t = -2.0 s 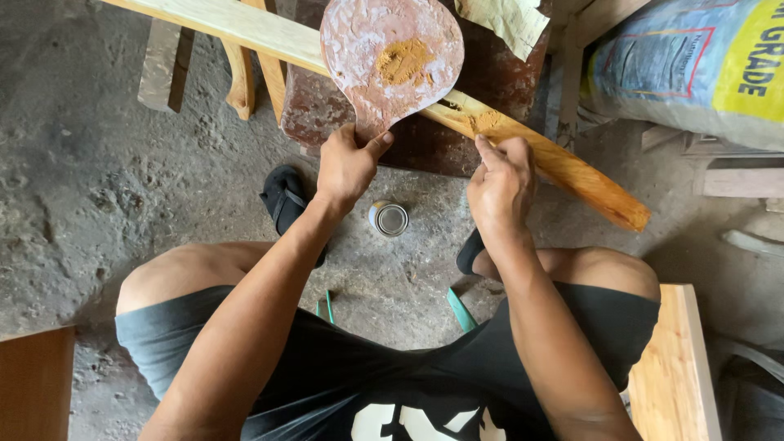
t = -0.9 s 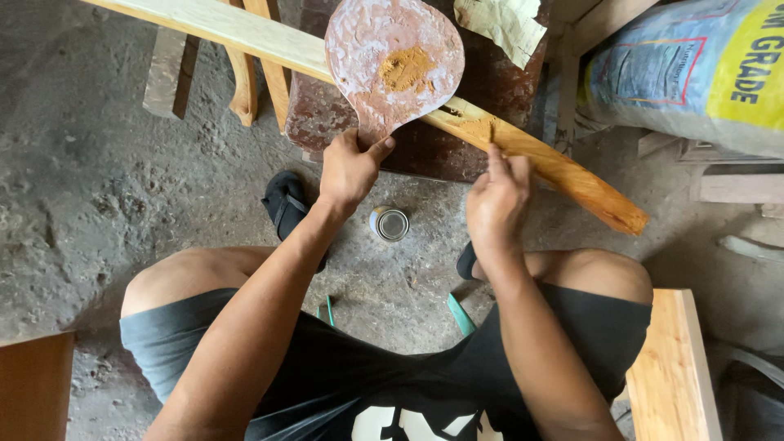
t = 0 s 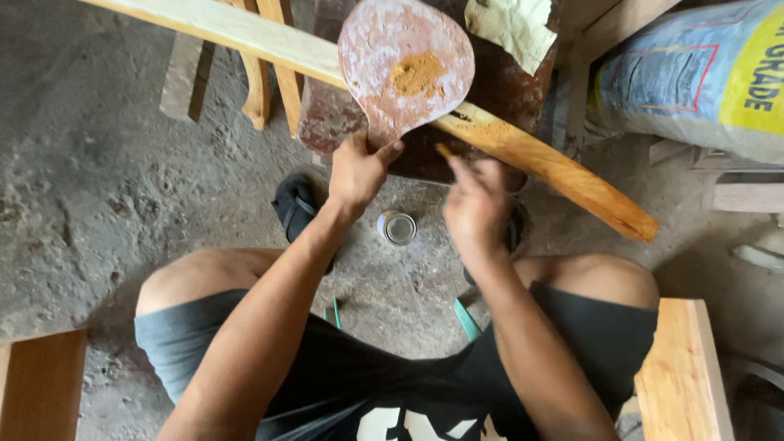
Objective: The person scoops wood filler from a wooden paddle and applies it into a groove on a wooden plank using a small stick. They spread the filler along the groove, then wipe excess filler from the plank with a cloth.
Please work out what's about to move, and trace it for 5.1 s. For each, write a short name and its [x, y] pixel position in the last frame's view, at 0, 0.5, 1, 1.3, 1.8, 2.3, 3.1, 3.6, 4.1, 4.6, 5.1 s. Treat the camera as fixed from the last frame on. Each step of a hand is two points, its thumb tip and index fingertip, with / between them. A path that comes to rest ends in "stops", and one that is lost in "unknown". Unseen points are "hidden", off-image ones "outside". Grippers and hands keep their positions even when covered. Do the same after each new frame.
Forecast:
small applicator stick: [446, 153] [499, 143] [510, 139] [519, 137] [507, 131] [513, 134] [506, 135] [486, 139] [499, 143] [503, 136] [469, 137]
right hand: [471, 159]/[467, 149] [510, 154]/[513, 152] [523, 141]/[525, 144] [532, 143]/[534, 144] [508, 154]/[508, 143] [518, 160]/[518, 136] [506, 160]/[506, 141] [488, 168]/[484, 149] [499, 170]/[500, 147] [511, 157]/[507, 137] [473, 173]/[473, 146]

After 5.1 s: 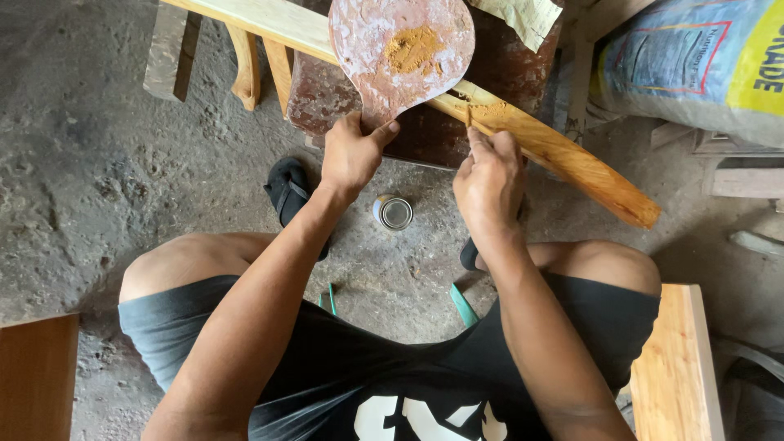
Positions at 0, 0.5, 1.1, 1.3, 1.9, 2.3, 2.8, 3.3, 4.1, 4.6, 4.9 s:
round wooden paddle with filler: [401, 43] [401, 46] [400, 45] [399, 47] [400, 46] [397, 47] [400, 48] [401, 46] [570, 53] [564, 29] [495, 7]
long curved wooden plank with slots: [321, 36] [321, 36] [321, 36] [321, 36] [321, 36] [321, 36] [321, 36] [321, 36] [399, 103] [401, 104] [392, 114]
small applicator stick: [469, 120] [472, 118] [510, 113] [521, 116] [489, 120] [485, 131] [495, 130] [473, 115] [617, 125] [624, 87] [558, 39]
left hand: [395, 125]/[377, 135] [394, 129]/[374, 140] [392, 128]/[375, 140] [394, 129]/[372, 143] [393, 128]/[374, 138] [390, 128]/[372, 141] [393, 129]/[375, 140] [394, 128]/[375, 140] [498, 180]/[503, 128] [276, 85]/[267, 45] [323, 120]/[276, 63]
right hand: [473, 157]/[473, 130] [478, 155]/[477, 130] [522, 137]/[513, 119] [534, 141]/[528, 121] [496, 144]/[490, 127] [495, 145]/[496, 135] [504, 140]/[504, 137] [484, 144]/[477, 122] [563, 138]/[566, 127] [581, 104]/[586, 95] [519, 59]/[519, 56]

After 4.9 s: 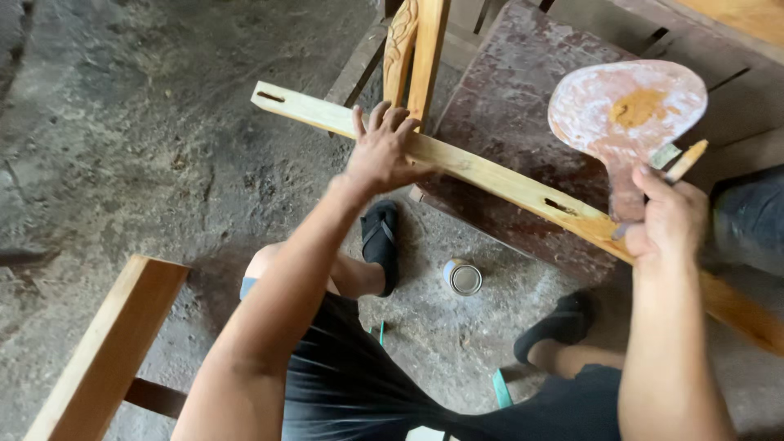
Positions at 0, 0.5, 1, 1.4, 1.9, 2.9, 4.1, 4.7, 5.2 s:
round wooden paddle with filler: [627, 120] [574, 81] [402, 23] [441, 31] [446, 41] [471, 45] [534, 62] outside [783, 168]
long curved wooden plank with slots: [502, 183] [498, 176] [489, 167] [489, 167] [489, 167] [489, 167] [489, 167] [532, 188] [516, 192]
small applicator stick: [684, 163] [622, 141] [525, 137] [473, 162] [470, 166] [459, 162] [548, 154] [687, 199] outside
left hand: [440, 171]/[418, 116] [468, 129]/[456, 132] [397, 78]/[398, 70] [420, 86]/[400, 82] [424, 91]/[405, 87] [444, 94]/[427, 84] [494, 146]/[486, 134] [459, 188]/[472, 120] [393, 151]/[411, 114]
right hand: [639, 170]/[639, 166] [576, 145]/[573, 142] [527, 160]/[522, 144] [499, 172]/[480, 160] [478, 195]/[472, 172] [471, 190]/[468, 171] [519, 168]/[518, 177] outside [767, 247]/[776, 229]

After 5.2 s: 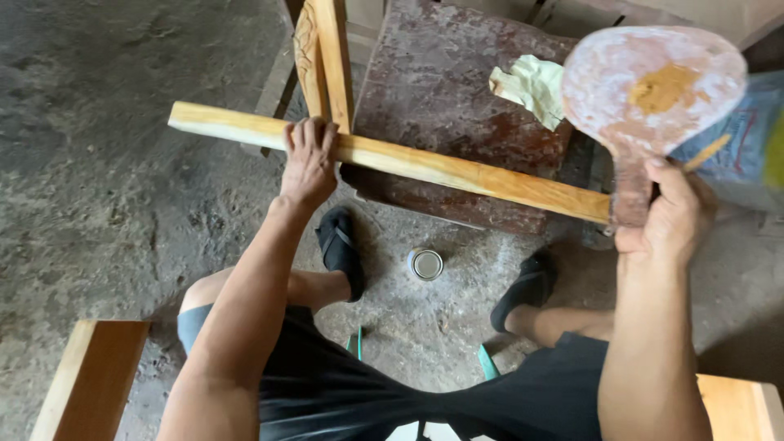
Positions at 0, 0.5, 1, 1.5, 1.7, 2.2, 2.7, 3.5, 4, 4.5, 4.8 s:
round wooden paddle with filler: [652, 96] [520, 73] [470, 55] [505, 74] [515, 76] [373, 42] [346, 65] [360, 80] [372, 80] [383, 79] [389, 79]
long curved wooden plank with slots: [441, 170] [390, 160] stops
small applicator stick: [704, 154] [581, 126] [602, 117] [527, 102] [526, 99] [516, 190] [507, 201] [514, 194] [499, 199] [522, 195] [535, 185]
left hand: [324, 158]/[332, 119] [509, 185]/[500, 173] [460, 133]/[446, 134] [452, 170]/[444, 162] [458, 176]/[452, 164] [352, 88]/[352, 69] [344, 93]/[337, 92] [375, 98]/[350, 102] [383, 99]/[358, 103] [375, 100]/[348, 104] [375, 106]/[355, 106]
right hand: [658, 169]/[662, 152] [536, 150]/[535, 138] [600, 159]/[594, 127] [548, 134]/[542, 114] [545, 131]/[536, 110] [540, 207]/[530, 193] [533, 218]/[520, 200] [528, 222]/[519, 201] [523, 223]/[511, 205] [548, 204]/[534, 198] [562, 191]/[540, 183]

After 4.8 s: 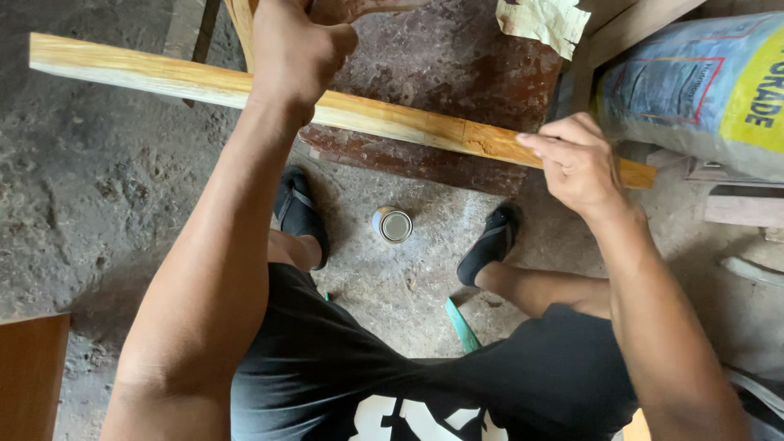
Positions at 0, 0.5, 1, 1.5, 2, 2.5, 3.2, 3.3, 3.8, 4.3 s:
small applicator stick: [514, 138] [493, 157] [498, 156] [492, 155] [486, 152] [492, 157] [512, 154] [503, 155] [467, 150] [492, 153]
left hand: [343, 42]/[320, 40] [351, 45]/[333, 43] [360, 42]/[341, 45] [363, 46]/[333, 44] [354, 35]/[344, 33] [359, 28]/[348, 51] [355, 36]/[332, 60] [353, 35]/[334, 62] [371, 41]/[353, 63] [365, 43]/[347, 65]
right hand: [541, 144]/[521, 136] [524, 152]/[500, 153] [520, 169]/[507, 156] [489, 184]/[490, 167] [501, 173]/[492, 151] [524, 172]/[504, 157] [525, 179]/[516, 159] [510, 180]/[506, 161] [468, 175]/[465, 160] [504, 176]/[498, 163]

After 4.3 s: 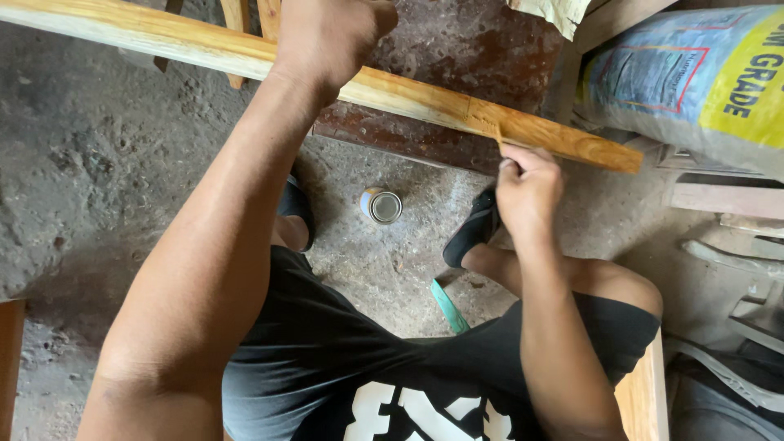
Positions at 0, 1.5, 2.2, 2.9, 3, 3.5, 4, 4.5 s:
long curved wooden plank with slots: [361, 88] [361, 88] [355, 83] [374, 99] [372, 101] [391, 98] stops
small applicator stick: [500, 136] [628, 127] [709, 143] [607, 169] [602, 161] [608, 157] [589, 160] [592, 161]
left hand: [385, 13]/[364, 36] outside [353, 107]/[361, 62] [490, 168]/[492, 111] [499, 162]/[494, 115] [505, 149]/[500, 115] stops
right hand: [510, 160]/[505, 146] [643, 154]/[643, 143] [694, 161]/[700, 149] [615, 190]/[618, 177] [613, 182]/[614, 167] [617, 179]/[616, 164] [595, 182]/[592, 165] [598, 187]/[598, 170]

